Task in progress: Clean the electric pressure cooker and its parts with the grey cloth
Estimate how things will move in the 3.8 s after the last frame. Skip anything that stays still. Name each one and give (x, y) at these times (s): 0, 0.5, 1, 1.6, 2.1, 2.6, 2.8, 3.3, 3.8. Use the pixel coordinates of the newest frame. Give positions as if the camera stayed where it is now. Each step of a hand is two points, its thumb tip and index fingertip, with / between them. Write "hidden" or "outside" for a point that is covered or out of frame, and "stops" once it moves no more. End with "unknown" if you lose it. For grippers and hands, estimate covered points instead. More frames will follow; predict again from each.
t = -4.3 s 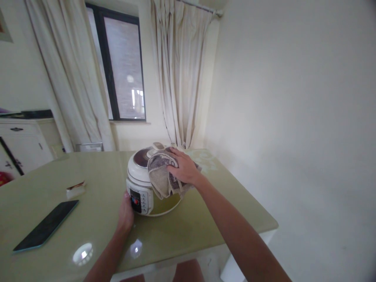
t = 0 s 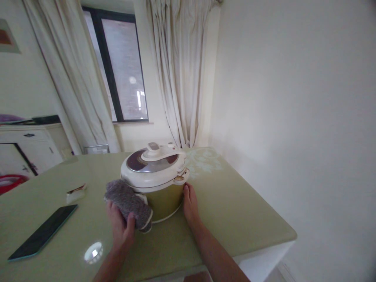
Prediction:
grey patterned cloth: (129, 202) (170, 167) (179, 187) (141, 187) (127, 165) (127, 203) (139, 199) (139, 186) hidden
white and green electric pressure cooker: (155, 182) (154, 184) (155, 183) (163, 177) (151, 185) (153, 183) (154, 180) (157, 183) (156, 184)
left hand: (129, 211)/(113, 194) (190, 171)/(183, 160) (199, 199)/(204, 185) (154, 196)/(148, 177) (130, 152)/(134, 150) (120, 202)/(121, 193) (157, 207)/(145, 193) (145, 191)/(142, 173) unknown
right hand: (185, 187)/(182, 182) (184, 189)/(181, 184) (188, 189)/(186, 185) (188, 188)/(186, 186) (187, 179)/(187, 169) (138, 150)/(145, 146) (142, 151)/(146, 149) (142, 147)/(144, 148) (147, 151)/(143, 147)

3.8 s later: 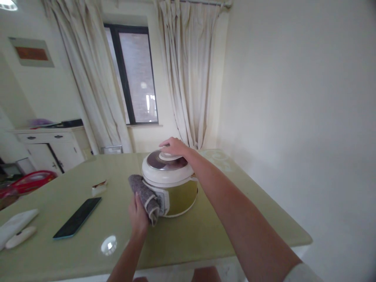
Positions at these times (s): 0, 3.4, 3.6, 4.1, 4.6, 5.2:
grey patterned cloth: hidden (142, 203) (153, 202) (172, 200) (156, 200) (167, 187)
right hand: (162, 151)/(159, 148) (165, 144)/(161, 149) stops

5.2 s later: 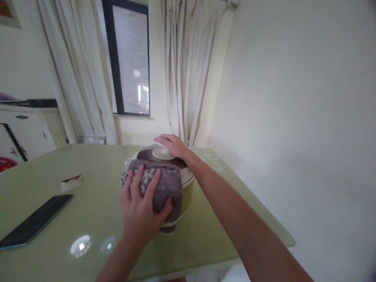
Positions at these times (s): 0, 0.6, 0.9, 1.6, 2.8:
grey patterned cloth: (156, 187) (170, 183) (154, 207) (162, 185) (154, 204)
left hand: (163, 192)/(158, 170) (186, 206)/(194, 191) (164, 222)/(162, 206) (178, 193)/(170, 174) (165, 204)/(128, 185)

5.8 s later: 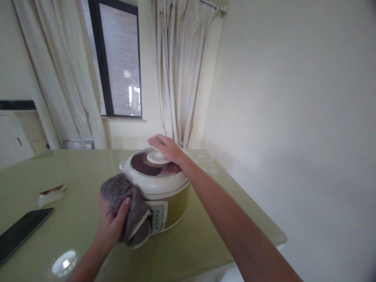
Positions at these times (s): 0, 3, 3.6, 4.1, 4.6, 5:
grey patterned cloth: (128, 209) (172, 214) (195, 210) (179, 210) (184, 160) (184, 162)
left hand: (125, 193)/(123, 184) (166, 136)/(168, 147) stops
right hand: (147, 139)/(148, 143) (173, 228)/(188, 203) (199, 215)/(195, 204) (170, 215)/(183, 199) (176, 158)/(181, 153) (178, 165)/(179, 155)

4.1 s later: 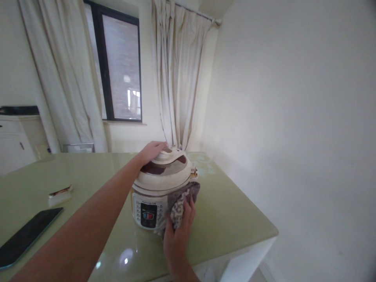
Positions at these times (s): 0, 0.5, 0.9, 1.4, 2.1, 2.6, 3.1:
grey patterned cloth: (180, 205) (184, 160) (184, 162) (189, 159) (187, 169) (181, 167) (186, 205)
right hand: (172, 210)/(183, 195) (177, 158)/(180, 154) (178, 165)/(179, 156) (186, 161)/(187, 159) (184, 181)/(180, 161) (177, 180)/(174, 160) (180, 208)/(186, 194)

